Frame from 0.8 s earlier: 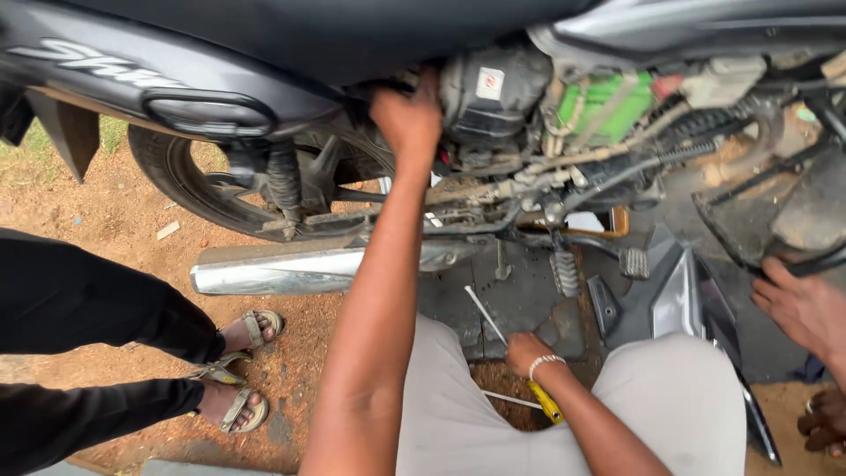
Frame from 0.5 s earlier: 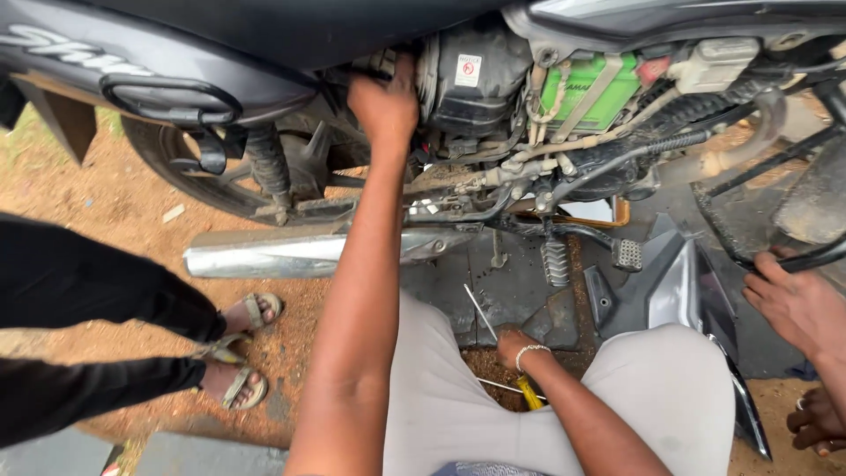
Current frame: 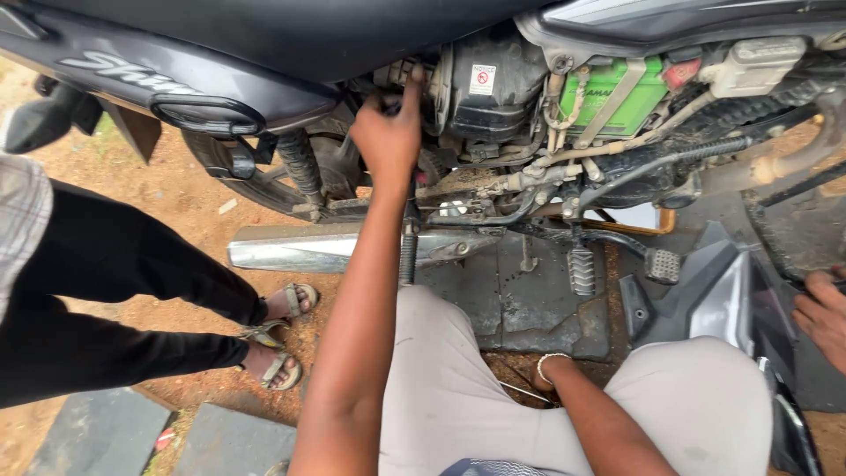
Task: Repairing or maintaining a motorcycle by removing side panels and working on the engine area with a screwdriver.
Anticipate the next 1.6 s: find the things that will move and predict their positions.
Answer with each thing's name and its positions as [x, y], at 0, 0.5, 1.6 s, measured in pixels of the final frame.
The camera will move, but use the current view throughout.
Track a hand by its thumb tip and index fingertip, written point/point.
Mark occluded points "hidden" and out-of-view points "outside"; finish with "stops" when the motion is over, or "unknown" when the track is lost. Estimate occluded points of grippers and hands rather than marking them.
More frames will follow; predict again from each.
yellow-handled screwdriver: [525, 381] [536, 407] [536, 407]
black air filter cover with white sticker: [492, 89] [492, 89] [508, 110]
left hand: [416, 79]/[394, 110] [454, 127]/[434, 63] [452, 150]/[482, 66]
right hand: [800, 303]/[781, 316] [511, 266]/[510, 254] [566, 129]/[641, 72]

